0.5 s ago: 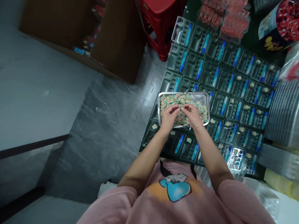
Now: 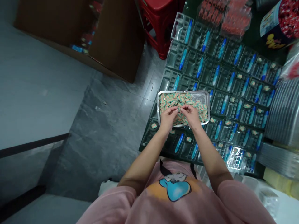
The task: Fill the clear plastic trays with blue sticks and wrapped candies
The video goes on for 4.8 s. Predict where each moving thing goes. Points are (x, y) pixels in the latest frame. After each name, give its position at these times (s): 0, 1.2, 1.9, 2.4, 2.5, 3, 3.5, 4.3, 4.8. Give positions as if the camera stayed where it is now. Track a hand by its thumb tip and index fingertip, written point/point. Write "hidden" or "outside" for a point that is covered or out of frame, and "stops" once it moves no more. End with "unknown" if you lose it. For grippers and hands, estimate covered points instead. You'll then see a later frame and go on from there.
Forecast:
small beige and green wrapped candy: hidden hidden hidden (181, 112) (182, 114) (192, 112) (244, 98) (231, 68) (223, 69)
left hand: (179, 110)/(178, 108) (178, 114)/(176, 107) (177, 117)/(176, 114) (181, 118)/(180, 113) (182, 118)/(180, 112) (193, 116)/(189, 112) (204, 112)/(200, 109) (198, 109)/(195, 107) (196, 109)/(193, 107)
right hand: (180, 109)/(181, 109) (181, 111)/(177, 110) (190, 104)/(188, 103) (183, 111)/(181, 111) (183, 113)/(181, 113) (191, 115)/(191, 112) (244, 99)/(242, 98) (232, 68)/(231, 68) (223, 69)/(221, 68)

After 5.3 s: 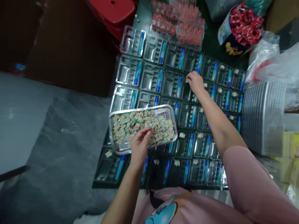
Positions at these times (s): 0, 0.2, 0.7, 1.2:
left hand: (152, 132)/(151, 128) (145, 132)/(144, 128) (142, 139)/(143, 133) (142, 139)/(141, 129)
right hand: (189, 79)/(187, 79) (177, 96)/(176, 95) (158, 127)/(154, 126) (151, 131)/(147, 128)

